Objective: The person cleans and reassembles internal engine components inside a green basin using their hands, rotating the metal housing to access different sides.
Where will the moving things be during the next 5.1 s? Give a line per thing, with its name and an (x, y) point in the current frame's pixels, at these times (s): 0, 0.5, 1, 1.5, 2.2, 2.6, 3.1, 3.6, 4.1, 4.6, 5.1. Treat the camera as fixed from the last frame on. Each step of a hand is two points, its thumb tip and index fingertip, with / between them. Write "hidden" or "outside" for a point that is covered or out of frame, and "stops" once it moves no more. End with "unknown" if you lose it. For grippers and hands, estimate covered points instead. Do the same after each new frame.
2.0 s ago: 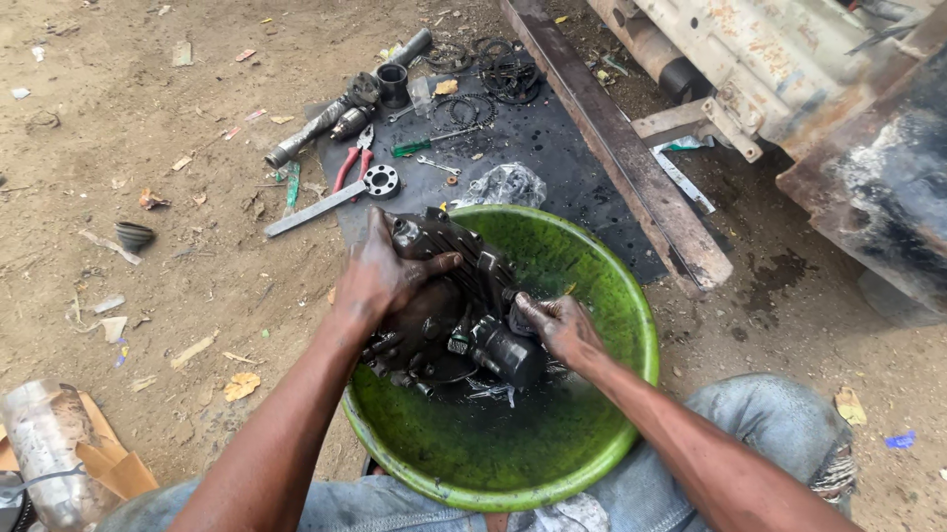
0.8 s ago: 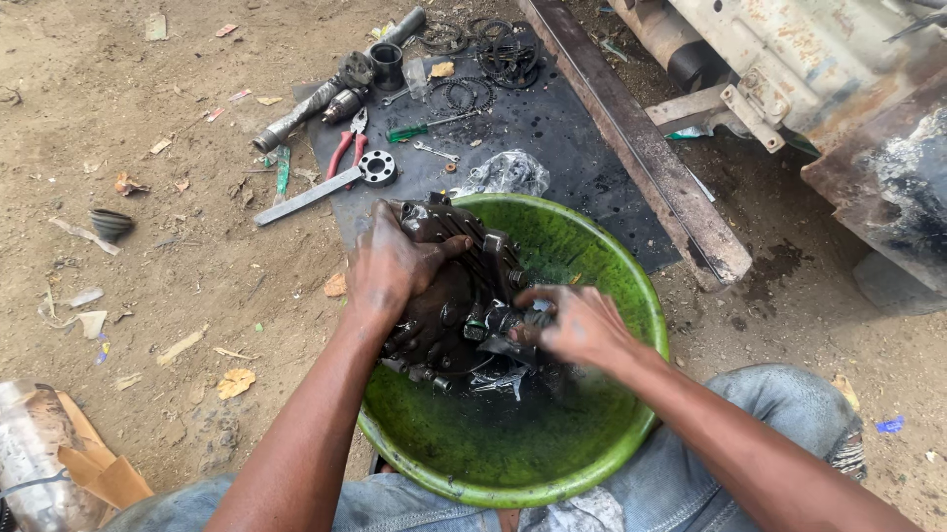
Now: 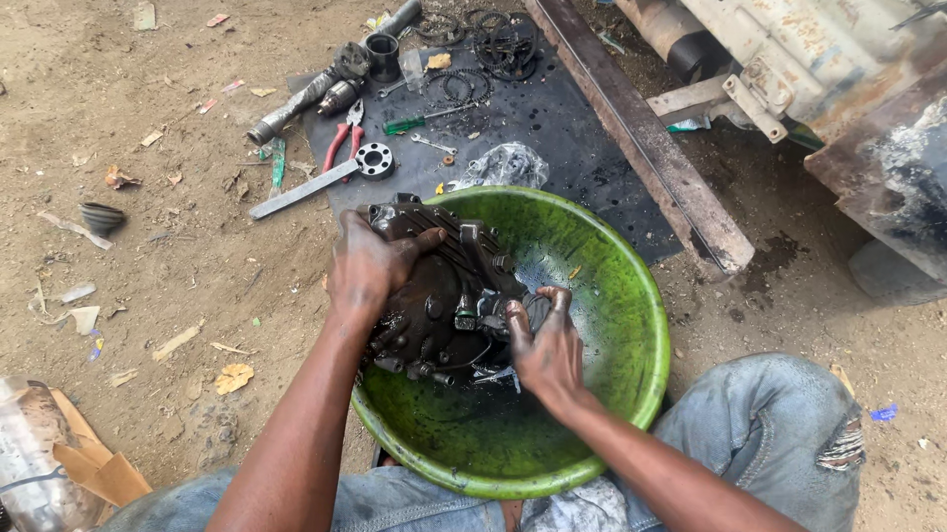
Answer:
dark metal engine housing with oil filter: (436, 296) (432, 300) (431, 301) (439, 309) (441, 301) (460, 329) (491, 309) (469, 342) (493, 319) (484, 276) (503, 288)
dark oily rag: (536, 313) (527, 317) (529, 325) (576, 319) (538, 320) (556, 319) (577, 360) (537, 278) hidden hidden hidden
flat metal scraper blade: hidden hidden hidden hidden hidden hidden hidden hidden hidden (590, 247) (565, 195)
left hand: (443, 240)/(362, 228) (434, 241)/(355, 231) (431, 244)/(346, 234) (432, 249)/(349, 244) (444, 240)/(355, 236) (410, 221)/(408, 235) (502, 290)/(460, 283) (456, 262)/(459, 271) (469, 242)/(463, 244) (416, 222)/(435, 257) (458, 240)/(417, 203)
right hand: (516, 310)/(547, 294) (516, 336)/(522, 287) (524, 357)/(531, 302) (598, 327)/(574, 310) (517, 335)/(529, 285) (537, 318)/(540, 298) (550, 301)/(539, 321) (532, 295)/(527, 267) (568, 330)/(566, 329) (588, 263)/(585, 247) (559, 200)/(548, 207)

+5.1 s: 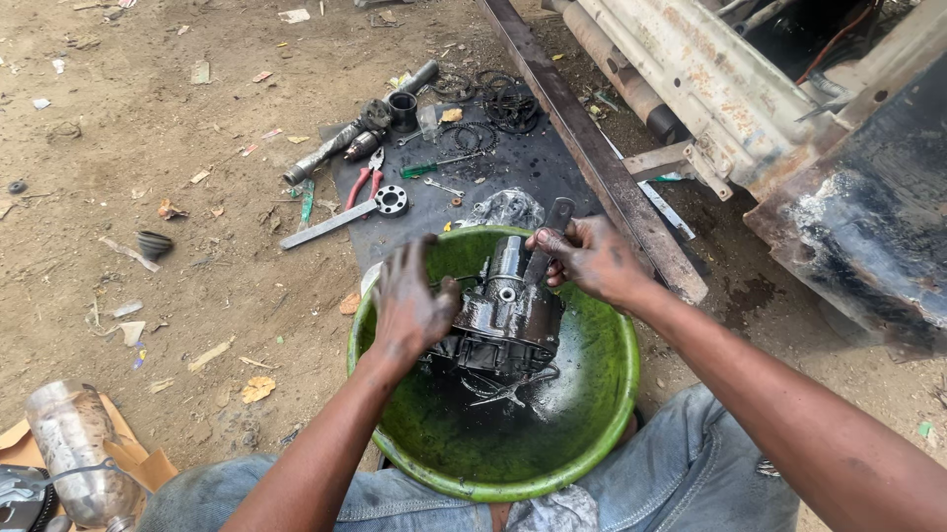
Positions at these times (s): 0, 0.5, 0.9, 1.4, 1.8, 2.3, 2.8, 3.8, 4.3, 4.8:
flat metal scraper blade: (549, 241) (550, 248) (535, 254) (536, 252) (533, 254) (515, 257) (509, 240) (503, 256) (477, 287) (481, 281)
left hand: (459, 274)/(428, 242) (528, 379)/(516, 237) (514, 373)/(513, 241) (509, 361)/(511, 239) (510, 358)/(513, 243) (505, 352)/(490, 241) (516, 331)/(490, 229) (506, 337)/(492, 235) (492, 349)/(493, 272) (485, 349)/(497, 285)
right hand: (543, 245)/(536, 250) (539, 253)/(535, 255) (525, 264)/(533, 270) (524, 265)/(530, 266) (530, 274)/(529, 273) (540, 275)/(540, 268) (504, 268)/(523, 264) (537, 284)/(512, 291) (517, 289)/(513, 289) (500, 303)/(498, 277)

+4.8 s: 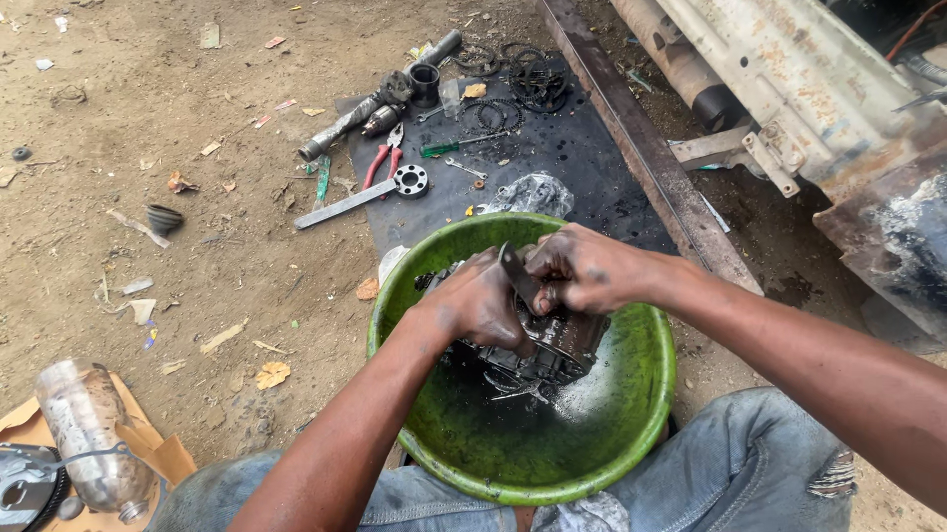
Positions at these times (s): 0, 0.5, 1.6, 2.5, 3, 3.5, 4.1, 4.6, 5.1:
dark metal engine housing with oil filter: (533, 328) (524, 322) (539, 332) (543, 329) (536, 324) (524, 304) (522, 308) (525, 313) (530, 323)
flat metal scraper blade: (521, 278) (531, 269) (524, 281) (527, 281) (539, 254) (570, 237) (558, 251) (563, 219) (568, 239)
left hand: (525, 353)/(537, 283) (503, 344)/(521, 259) (522, 351)/(541, 299) (515, 352)/(532, 298) (512, 353)/(529, 273) (513, 339)/(509, 259) (506, 349)/(511, 265) (500, 353)/(516, 256) (503, 358)/(525, 240)
right hand: (542, 303)/(539, 274) (561, 290)/(535, 269) (568, 300)/(557, 295) (567, 308)/(561, 298) (566, 292)/(565, 283) (571, 271)/(573, 286) (563, 279)/(567, 284) (574, 252)/(580, 270) (554, 279)/(561, 286)

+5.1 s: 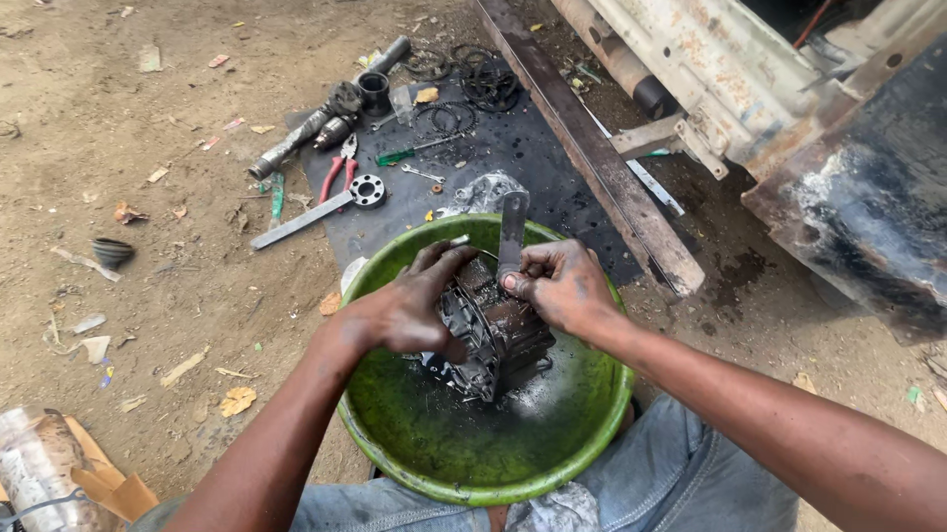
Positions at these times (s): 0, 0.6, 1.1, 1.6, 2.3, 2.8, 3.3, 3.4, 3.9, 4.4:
dark metal engine housing with oil filter: (482, 325) (490, 349) (483, 354) (470, 347) stops
flat metal scraper blade: (512, 239) (480, 252) (493, 254) (496, 268) (478, 245) (491, 257) (485, 258) (477, 258) (471, 255) (474, 268)
left hand: (456, 363)/(473, 244) (459, 384)/(479, 274) (436, 385)/(473, 269) (421, 382)/(456, 257) (438, 368)/(450, 246) (442, 371)/(457, 248) (438, 371)/(454, 253) (429, 370)/(451, 258) (426, 374)/(442, 252) (434, 366)/(448, 253)
right hand: (501, 280)/(509, 286) (492, 300)/(499, 293) (494, 298)/(501, 292) (484, 307)/(504, 292) (483, 283)/(500, 251) (511, 288)/(504, 260) (497, 288)/(498, 289) (494, 296)/(494, 293) (478, 296)/(482, 299) (491, 293)/(493, 252)

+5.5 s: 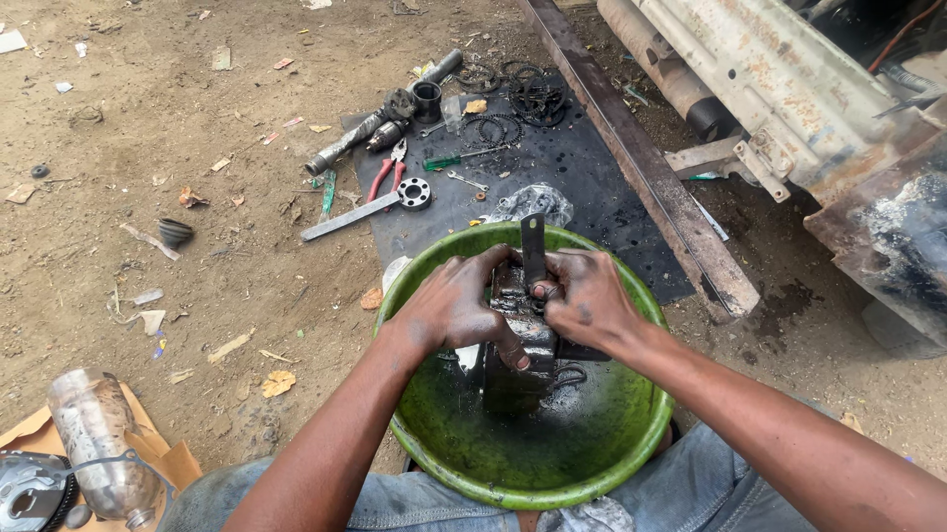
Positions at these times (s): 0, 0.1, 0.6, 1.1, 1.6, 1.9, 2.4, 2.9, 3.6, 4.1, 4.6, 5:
dark metal engine housing with oil filter: (518, 334) (519, 333) (529, 326) (529, 326) (479, 315) (450, 312) (468, 316) (471, 325) (496, 341) (493, 330) (501, 340) (509, 352)
dark oily rag: hidden hidden hidden hidden hidden (517, 319) (526, 316) (516, 308) (491, 287) (515, 259) (518, 296) (514, 294)
flat metal scraper blade: (534, 254) (534, 252) (549, 236) (549, 244) (519, 254) hidden hidden hidden hidden hidden hidden hidden
left hand: (514, 361)/(508, 253) (517, 364)/(502, 254) (536, 356)/(496, 258) (528, 365)/(500, 260) (483, 339)/(452, 257) (446, 302)/(414, 254) (445, 342)/(445, 264) (457, 356)/(471, 268) (488, 347)/(482, 250) (492, 343)/(479, 244) (491, 343)/(495, 245) (505, 346)/(511, 249)
right hand: (556, 298)/(547, 286) (561, 298)/(555, 295) (544, 282)/(551, 277) (564, 284)/(561, 289) (523, 285)/(528, 266) (520, 315)/(523, 308) (530, 304)/(525, 294) (541, 347)/(542, 342) (476, 310)/(483, 280) (495, 264)/(497, 241) (509, 316)/(498, 295) (512, 307)/(506, 275)

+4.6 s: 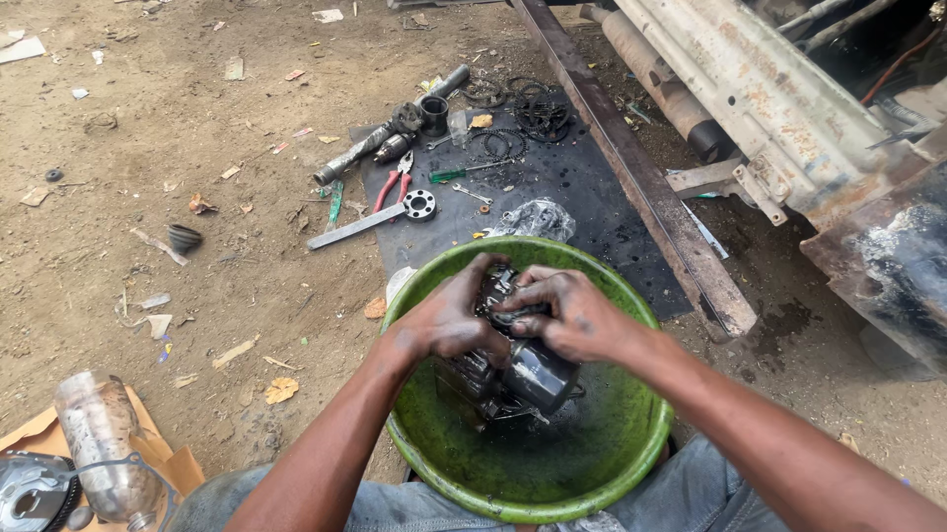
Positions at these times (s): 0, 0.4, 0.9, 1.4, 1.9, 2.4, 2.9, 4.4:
dark metal engine housing with oil filter: (503, 355) (511, 367) (505, 363) (516, 348) (498, 344) (501, 351) (488, 337) (504, 340)
dark oily rag: (521, 312) (517, 310) (517, 311) (558, 299) (521, 328) (505, 318) (505, 324) (544, 300)
left hand: (494, 358)/(500, 261) (507, 362)/(515, 265) (509, 360)/(524, 275) (514, 266)/(517, 290) (486, 248)/(499, 293) (489, 250)/(510, 293) (449, 246)/(490, 273) (481, 260)/(477, 285)
right hand: (512, 332)/(501, 311) (515, 322)/(510, 291) (507, 336)/(496, 313) (574, 313)/(543, 282) (532, 338)/(516, 330) (522, 318)/(490, 314) (511, 323)/(478, 306) (529, 296)/(523, 275)

